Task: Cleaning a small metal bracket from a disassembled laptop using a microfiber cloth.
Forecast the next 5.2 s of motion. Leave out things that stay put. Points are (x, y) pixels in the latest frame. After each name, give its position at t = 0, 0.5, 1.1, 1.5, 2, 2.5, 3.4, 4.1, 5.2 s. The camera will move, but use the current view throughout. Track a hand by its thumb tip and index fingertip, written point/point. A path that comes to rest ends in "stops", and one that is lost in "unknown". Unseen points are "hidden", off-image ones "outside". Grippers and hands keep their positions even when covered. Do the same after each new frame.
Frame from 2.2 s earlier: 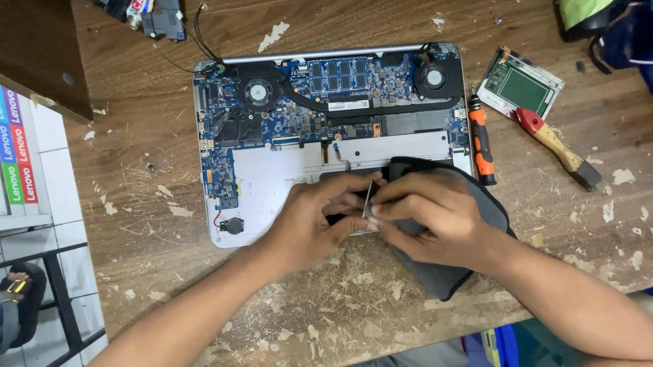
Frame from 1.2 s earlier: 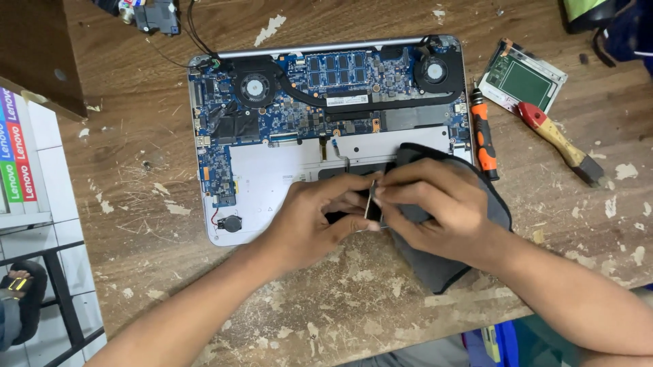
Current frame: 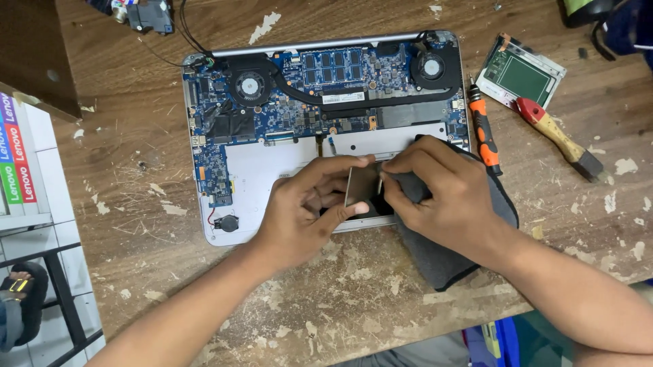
small rectangular metal plate: (362, 187) (365, 206) (364, 193) (355, 181) (364, 212) (370, 206) (356, 178) (372, 198) (358, 184)
left hand: (364, 205)/(367, 160) (367, 216)/(379, 182) (363, 209)/(368, 172) (362, 198)/(355, 156) (366, 225)/(377, 187) (372, 230)/(384, 193) (360, 200)/(352, 151) (376, 229)/(378, 188) (367, 211)/(362, 161)
right hand: (384, 167)/(385, 172) (370, 200)/(369, 197) (386, 169)/(386, 176) (375, 183)/(369, 189) (371, 227)/(367, 241) (383, 182)/(381, 194) (378, 186)/(376, 196) (376, 204)/(371, 207) (368, 210)/(364, 219)

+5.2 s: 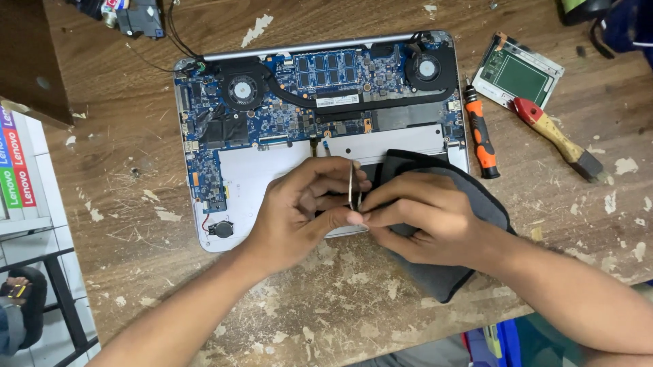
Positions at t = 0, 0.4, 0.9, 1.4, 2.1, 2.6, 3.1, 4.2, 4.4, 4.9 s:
small rectangular metal plate: (353, 188) (370, 204) (366, 215) (365, 217) (350, 184) (363, 213) (355, 190) (350, 182) (348, 182) (357, 196)
gray microfiber cloth: (445, 224) (440, 219) stops
left hand: (362, 215)/(356, 164) (374, 234)/(377, 190) (372, 226)/(375, 194) (370, 223)/(376, 192) (356, 202)/(358, 157) (369, 228)/(374, 191) (365, 215)/(367, 168) (360, 214)/(362, 162) (360, 212)/(358, 163) (360, 206)/(364, 166)
right hand: (363, 214)/(358, 224) (378, 197)/(377, 196) (373, 201)/(371, 202) (372, 207)/(373, 207) (356, 198)/(355, 202) (369, 216)/(366, 219) (364, 193)/(367, 195) (356, 202)/(366, 208) (356, 213)/(361, 219) (361, 196)/(366, 188)

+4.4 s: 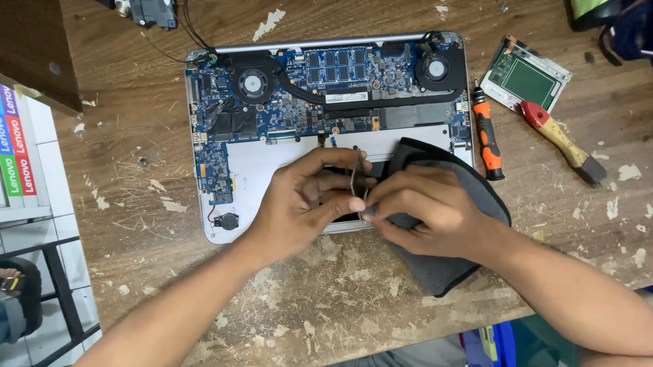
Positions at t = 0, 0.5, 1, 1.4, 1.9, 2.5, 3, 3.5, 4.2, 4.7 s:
small rectangular metal plate: (356, 178) (364, 193) (341, 166) stops
left hand: (367, 209)/(366, 160) (367, 203)/(372, 164) (334, 165)/(355, 143) (339, 180)/(354, 145) (337, 182)/(355, 156) (344, 184)/(359, 164) (345, 183)/(359, 164) (343, 180)/(356, 154) stops
right hand: (363, 210)/(369, 216) (368, 193)/(374, 185) stops

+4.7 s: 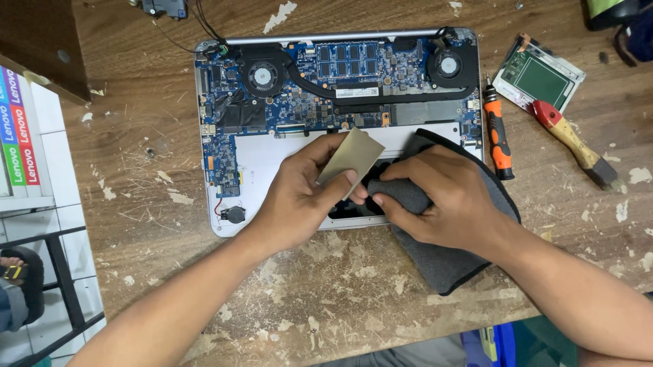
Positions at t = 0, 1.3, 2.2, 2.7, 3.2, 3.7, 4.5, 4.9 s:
small rectangular metal plate: (351, 161) (338, 157) (344, 171) (350, 187) (355, 194) (366, 191) (353, 221) (351, 235)
gray microfiber cloth: (451, 213) (452, 213) (453, 212) (451, 210) (448, 210) (448, 206) (439, 213) (433, 226)
left hand: (350, 176)/(363, 145) (335, 161)/(369, 137) (360, 180)/(375, 145) (360, 198)/(365, 212) (362, 203)/(365, 218) (370, 204)/(385, 204) (394, 279)/(379, 206) (390, 289)/(369, 217)
right hand: (376, 193)/(381, 183) (375, 198)/(386, 179) (386, 184)/(394, 175) (379, 186)/(387, 171) (380, 183)/(390, 173) (382, 174)/(390, 167) (371, 199)/(377, 185) (360, 232)/(360, 217)

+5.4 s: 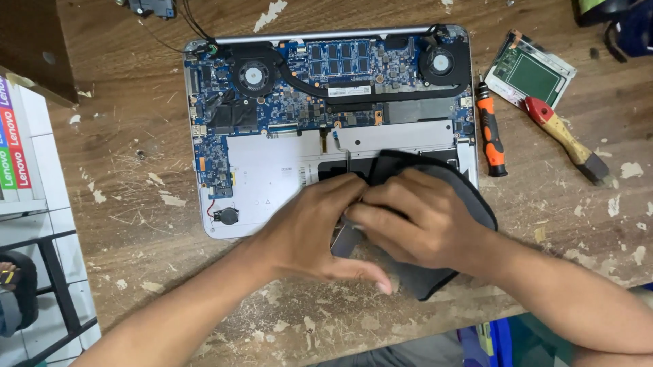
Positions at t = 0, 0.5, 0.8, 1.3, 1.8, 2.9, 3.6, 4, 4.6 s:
small rectangular metal plate: (346, 234) (347, 234) (351, 227) (352, 222) (349, 195) (344, 178) (342, 179) (340, 177) (347, 179)
gray microfiber cloth: (431, 222) (432, 219) (436, 212) (438, 212) (441, 211) (436, 212) (438, 208) (446, 201) (442, 207)
left hand: (385, 292)/(368, 212) (385, 296)/(370, 209) (385, 293)/(379, 199) (391, 251)/(380, 199) (369, 195)/(364, 200) (347, 165)/(370, 149) (353, 162)/(376, 152) (344, 157)/(369, 148) (353, 171)/(373, 147)
right hand: (363, 229)/(355, 209) (368, 228)/(358, 208) (372, 200)/(364, 188) (377, 193)/(370, 182) (376, 181)/(383, 167) (355, 204)/(363, 202) (373, 180)/(377, 174) (400, 156)/(403, 151) (375, 179)/(383, 169)

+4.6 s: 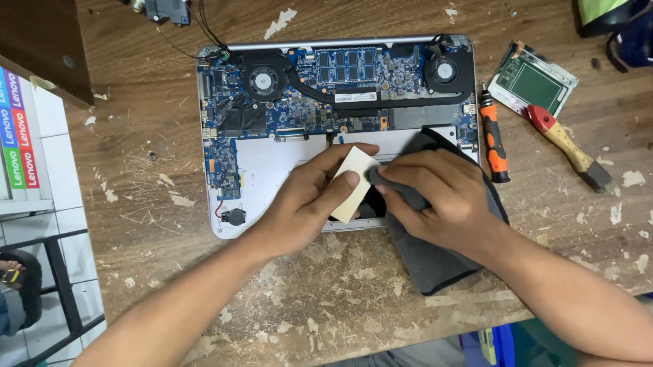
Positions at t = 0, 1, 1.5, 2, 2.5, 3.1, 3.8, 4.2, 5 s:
small rectangular metal plate: (351, 183) (360, 192) (342, 167) (350, 183) (355, 188) (349, 190) (350, 191) (354, 194) (356, 203)
left hand: (357, 176)/(377, 152) (368, 200)/(378, 171) (350, 173)/(343, 154) (361, 190)/(340, 166) (365, 198)/(344, 174) (358, 196)/(327, 178) (364, 204)/(333, 176) (367, 214)/(358, 176) (371, 198)/(336, 209)
right hand: (378, 183)/(386, 174) (393, 181)/(383, 177) (376, 228)/(363, 229) (390, 198)/(391, 193) (399, 180)/(398, 178) (386, 206)/(386, 203) (386, 213)/(389, 213) (384, 215)/(390, 213) (419, 178)/(421, 179)

